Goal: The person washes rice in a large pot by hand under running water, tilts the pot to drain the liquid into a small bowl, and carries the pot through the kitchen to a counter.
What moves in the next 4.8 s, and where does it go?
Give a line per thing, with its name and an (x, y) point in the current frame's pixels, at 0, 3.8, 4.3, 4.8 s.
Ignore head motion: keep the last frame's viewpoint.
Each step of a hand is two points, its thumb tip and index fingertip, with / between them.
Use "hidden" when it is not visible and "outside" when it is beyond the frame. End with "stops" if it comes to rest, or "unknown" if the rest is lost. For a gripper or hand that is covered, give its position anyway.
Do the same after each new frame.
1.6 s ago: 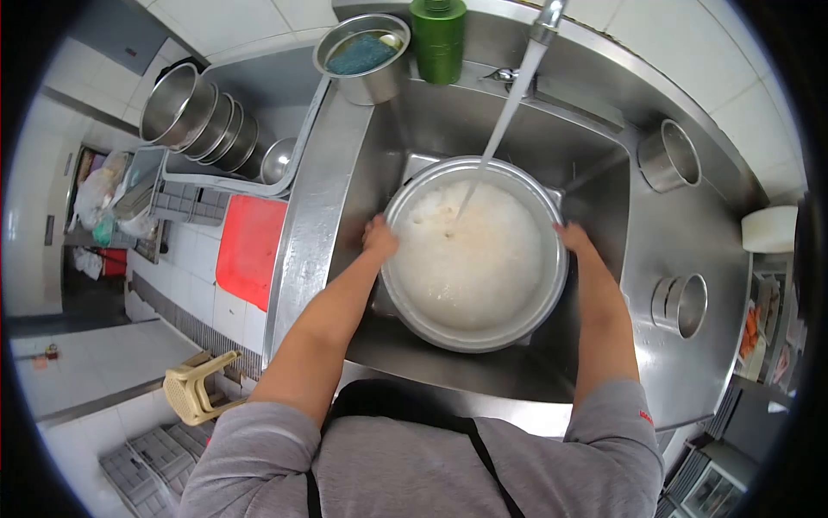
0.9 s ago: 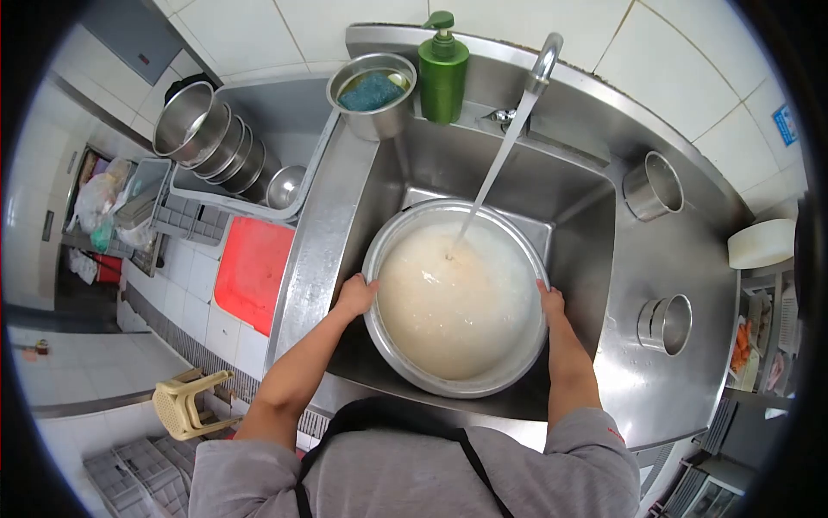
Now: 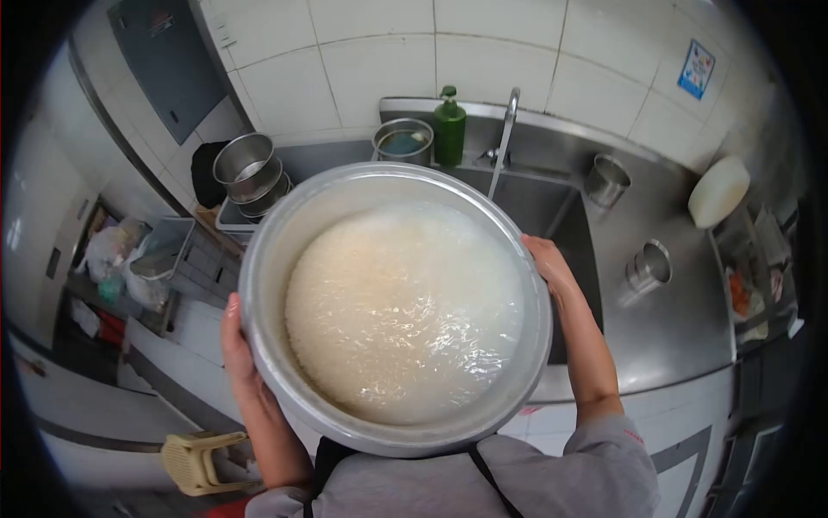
large aluminum pot of rice: (396, 308) (293, 350) (294, 355) (295, 357)
left hand: (234, 300)/(254, 293) (150, 301)/(157, 291) (154, 305)/(159, 296) (153, 298)/(157, 295)

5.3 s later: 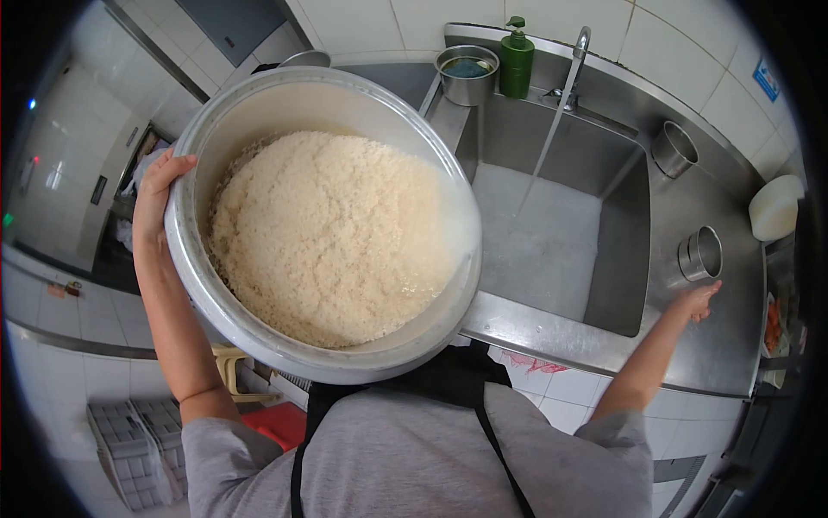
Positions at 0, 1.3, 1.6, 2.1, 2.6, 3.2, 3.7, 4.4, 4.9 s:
large aluminum pot of rice: (323, 225) (334, 220) (338, 221) (340, 222) (339, 217) (345, 216) (348, 212) (353, 211) (356, 206)
small steel bowl with dark band: (700, 255) (500, 225) (507, 227) (510, 235) (502, 233) (504, 237) stops
left hand: (190, 156)/(201, 146) (206, 126)/(207, 131) (209, 122)/(209, 129) (215, 107)/(216, 116) (217, 94)/(221, 102) (230, 81)/(232, 91) (245, 65)/(240, 82) (257, 50)/(256, 67) (265, 37)/(263, 54)
right hand: (712, 276)/(706, 303) (498, 218)/(502, 218) (495, 223)/(503, 220) (497, 226)/(504, 223) (494, 228)/(498, 226) (494, 232)/(498, 230) (496, 231)/(500, 231) (497, 232)/(498, 230) (497, 237)/(499, 233)

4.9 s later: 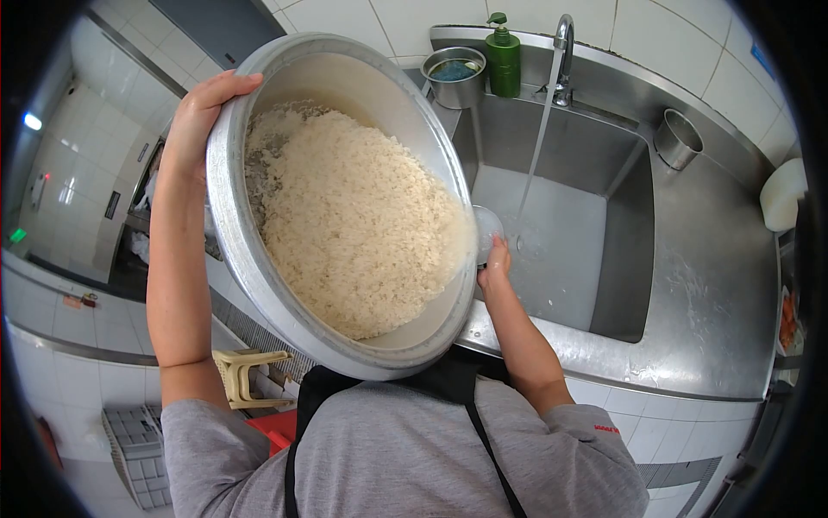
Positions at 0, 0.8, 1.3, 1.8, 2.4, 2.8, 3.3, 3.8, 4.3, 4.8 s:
large aluminum pot of rice: (342, 207) (344, 202) (346, 202) (346, 202) (346, 198) (346, 197) (349, 194) stops
left hand: (250, 64)/(252, 78) (259, 59)/(258, 76) (266, 53)/(267, 70) (274, 51)/(281, 66) (275, 49)/(285, 61) (275, 45)/(282, 59) (278, 45)/(285, 60) (281, 42)/(288, 58) (283, 42)/(293, 55) (291, 40)/(297, 55)

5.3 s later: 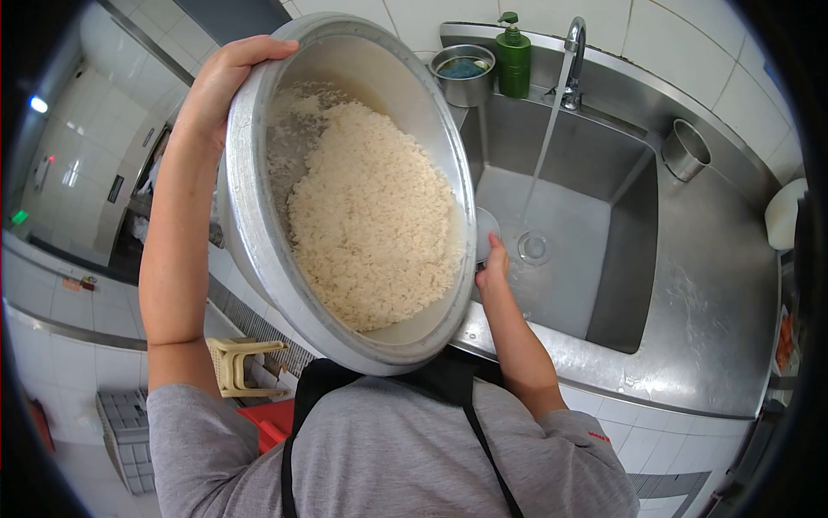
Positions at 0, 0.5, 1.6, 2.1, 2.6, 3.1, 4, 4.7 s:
large aluminum pot of rice: (349, 194) (351, 193) (344, 195) (347, 195) (347, 195) (327, 206) (349, 241) (354, 232)
small steel bowl with dark band: (485, 233) (486, 233) (486, 233) (486, 233) (487, 231) (489, 229) (563, 254) (584, 312)
left hand: (287, 40)/(295, 52) (291, 40)/(296, 54) (270, 46)/(281, 60) (279, 43)/(287, 58) (277, 42)/(289, 58) (269, 52)/(281, 66) (228, 229)/(242, 225) (237, 197)/(233, 188)
right hand: (492, 232)/(489, 233) (492, 232)/(491, 232) (496, 231)/(493, 230) (497, 231)/(492, 231) (494, 230)/(490, 232) (498, 230)/(498, 230) (574, 268)/(587, 256) (591, 340)/(619, 315)

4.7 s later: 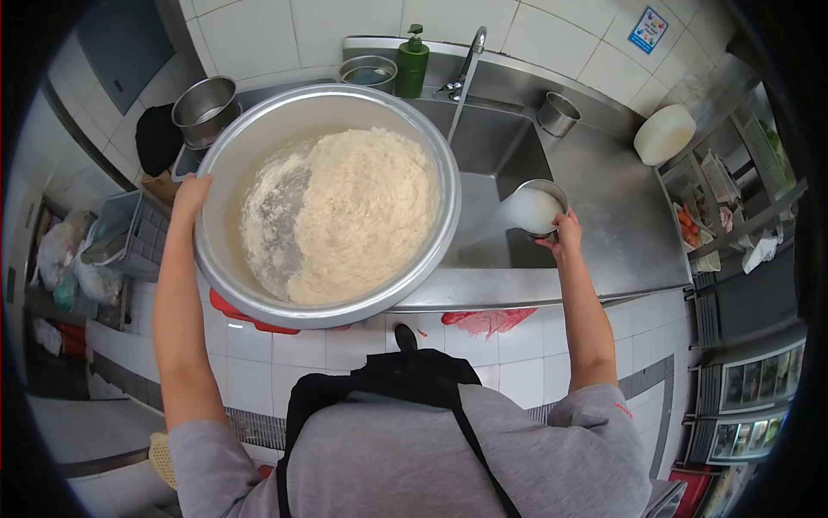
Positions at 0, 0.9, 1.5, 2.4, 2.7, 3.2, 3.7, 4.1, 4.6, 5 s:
small steel bowl with dark band: (538, 208) (537, 174) (529, 169) (522, 154) (471, 81) (412, 58) (441, 144) (436, 163) (438, 164) (442, 165)
left hand: (209, 179)/(197, 179) (214, 163)/(189, 157) (211, 160)/(186, 156) (206, 161)/(182, 154) (208, 161)/(185, 159) (212, 164)/(188, 161) (216, 160)/(192, 159) stops
right hand: (555, 220)/(562, 203) (557, 175)/(556, 160) (548, 168)/(544, 151) (540, 152)/(536, 136) (504, 92)/(500, 58) (440, 80)/(462, 49) (450, 135)/(454, 142) (442, 154)/(447, 162) (442, 162)/(446, 162) (444, 172)/(449, 168)

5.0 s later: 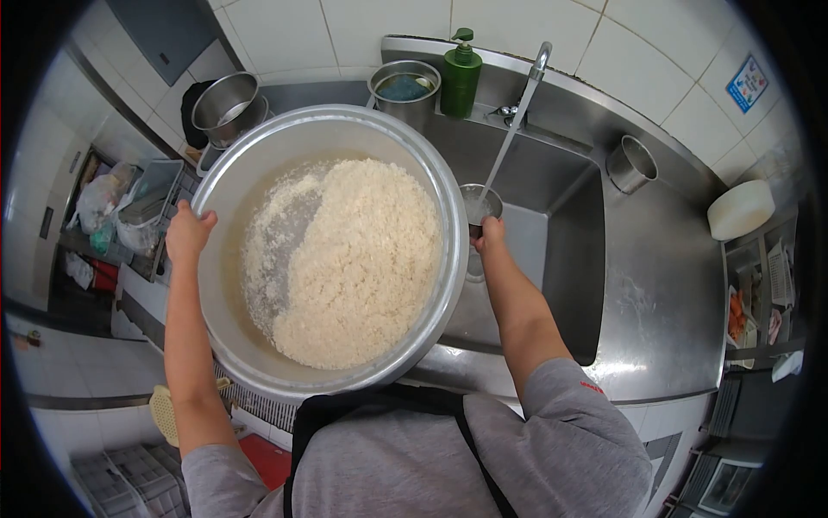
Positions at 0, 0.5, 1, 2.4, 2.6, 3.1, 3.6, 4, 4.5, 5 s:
small steel bowl with dark band: (481, 210) (479, 208) (477, 216) (487, 121) (449, 123) (407, 119) (488, 203) (487, 219) stops
right hand: (480, 220)/(489, 212) (479, 216)/(485, 212) (477, 222)/(483, 217) (511, 118)/(513, 112) (475, 116)/(481, 97) (440, 153)/(443, 96) (486, 207)/(485, 208) (483, 222)/(488, 225) stops

